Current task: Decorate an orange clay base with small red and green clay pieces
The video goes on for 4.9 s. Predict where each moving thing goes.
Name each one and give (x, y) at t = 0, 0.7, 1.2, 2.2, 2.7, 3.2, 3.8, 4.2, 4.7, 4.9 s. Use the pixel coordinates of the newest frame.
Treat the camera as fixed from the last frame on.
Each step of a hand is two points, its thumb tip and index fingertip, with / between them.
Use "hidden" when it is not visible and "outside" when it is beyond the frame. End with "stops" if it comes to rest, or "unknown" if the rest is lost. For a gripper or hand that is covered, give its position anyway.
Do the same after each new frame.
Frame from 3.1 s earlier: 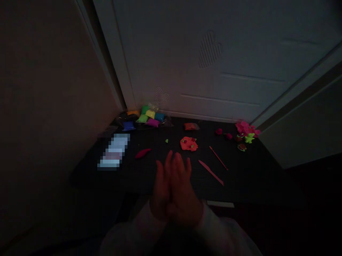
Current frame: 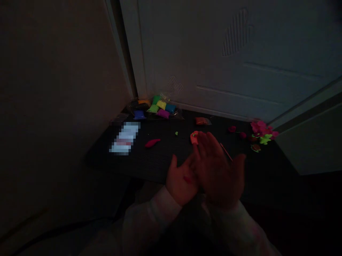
small red clay piece: (188, 179) hidden hidden hidden hidden hidden hidden hidden (179, 167) (178, 167)
left hand: (177, 154)/(197, 150) (141, 145)/(161, 140) (138, 146)/(157, 141) (138, 147)/(157, 141) (137, 146)/(157, 140) stops
right hand: (238, 155)/(209, 134) (192, 166)/(191, 159) (193, 157)/(194, 139) (199, 150)/(185, 137) (169, 165)/(175, 147) (166, 167)/(173, 148) (165, 166)/(170, 148) (164, 166)/(168, 148) (185, 155)/(185, 148) (178, 168)/(184, 166)

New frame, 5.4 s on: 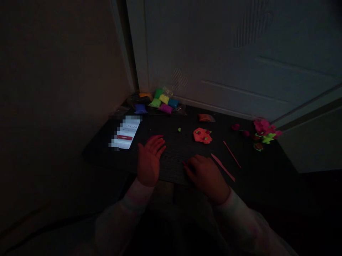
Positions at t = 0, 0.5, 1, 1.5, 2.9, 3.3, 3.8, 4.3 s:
right hand: (186, 166)/(188, 168) (176, 148)/(180, 149) (175, 151)/(180, 155) (172, 154)/(177, 157) (171, 155)/(177, 157) stops

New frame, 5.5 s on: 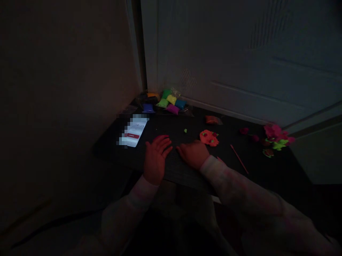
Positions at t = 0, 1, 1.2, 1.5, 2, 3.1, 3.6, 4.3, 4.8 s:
left hand: (145, 140)/(165, 136) (146, 140)/(165, 136) (145, 141)/(164, 136) (145, 140)/(164, 136) (173, 148)/(173, 142) (172, 148)/(173, 142) (170, 147)/(171, 141) (166, 146)/(167, 141) (166, 146)/(167, 140)
right hand: (174, 152)/(180, 155) (173, 155)/(179, 156) (175, 150)/(180, 153) (177, 146)/(182, 149) (195, 158)/(196, 154) (179, 145)/(182, 143) (177, 150)/(178, 144) stops

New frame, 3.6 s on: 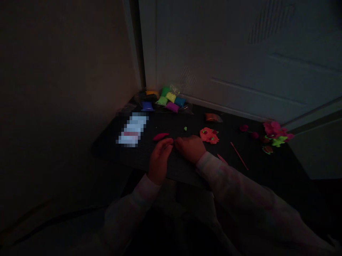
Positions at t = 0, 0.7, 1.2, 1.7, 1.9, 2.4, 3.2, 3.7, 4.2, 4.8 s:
right hand: (176, 149)/(178, 143) (177, 149)/(179, 144) (175, 148)/(178, 144) (196, 150)/(197, 151) (189, 167)/(189, 164) (196, 155)/(195, 156) (175, 149)/(178, 149) (183, 141)/(185, 143) (175, 148)/(180, 150) (171, 152)/(176, 149)

